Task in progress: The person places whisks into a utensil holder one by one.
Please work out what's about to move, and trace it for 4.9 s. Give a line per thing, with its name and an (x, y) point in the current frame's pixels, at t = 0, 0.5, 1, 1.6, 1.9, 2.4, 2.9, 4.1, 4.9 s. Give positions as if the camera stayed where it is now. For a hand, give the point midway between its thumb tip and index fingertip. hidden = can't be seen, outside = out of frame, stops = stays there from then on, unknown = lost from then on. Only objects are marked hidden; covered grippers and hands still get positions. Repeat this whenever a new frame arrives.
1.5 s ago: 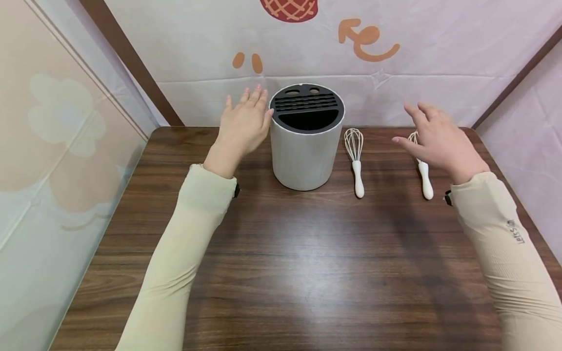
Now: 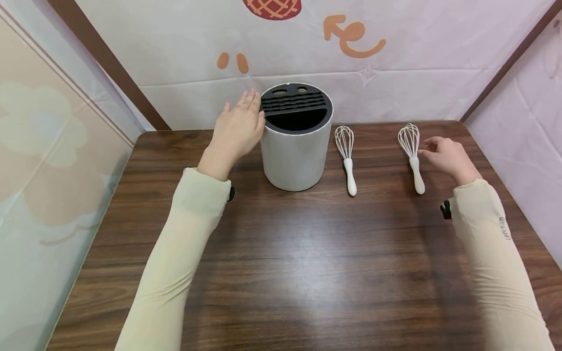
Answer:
right hand: (409, 146) (409, 160) (404, 165) (397, 167) (399, 166) (403, 166) (405, 165) (403, 166) (398, 163)

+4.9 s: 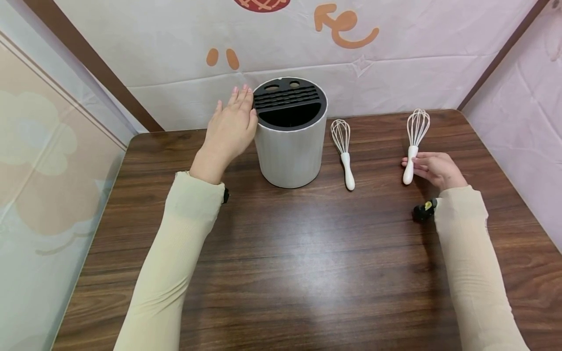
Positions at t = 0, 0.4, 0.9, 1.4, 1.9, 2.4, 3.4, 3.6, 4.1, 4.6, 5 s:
white whisk: (414, 146) (411, 144) (408, 142) (402, 136) (402, 135) (401, 132) (390, 126) (389, 124) (387, 121) (383, 119) (380, 115)
right hand: (396, 156) (394, 153) (393, 151) (385, 147) (384, 147) (382, 144) (372, 141) (371, 140) (368, 138) (365, 138) (361, 136)

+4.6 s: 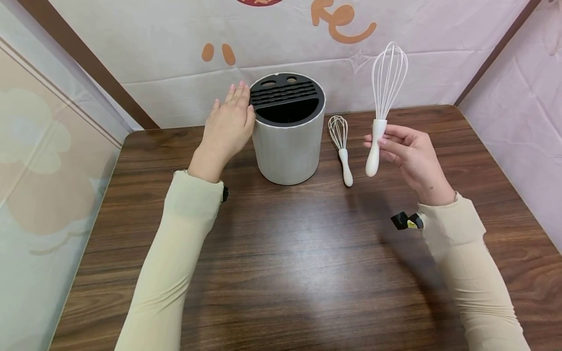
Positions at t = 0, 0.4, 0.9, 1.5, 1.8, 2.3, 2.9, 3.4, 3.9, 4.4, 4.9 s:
white whisk: (381, 115) (378, 110) (373, 106) (367, 100) (365, 98) (363, 97) (356, 96) (346, 92) (341, 91) (336, 88) (322, 83)
right hand: (363, 134) (359, 132) (353, 130) (346, 127) (345, 126) (344, 125) (336, 123) (327, 118) (322, 118) (317, 114) (306, 110)

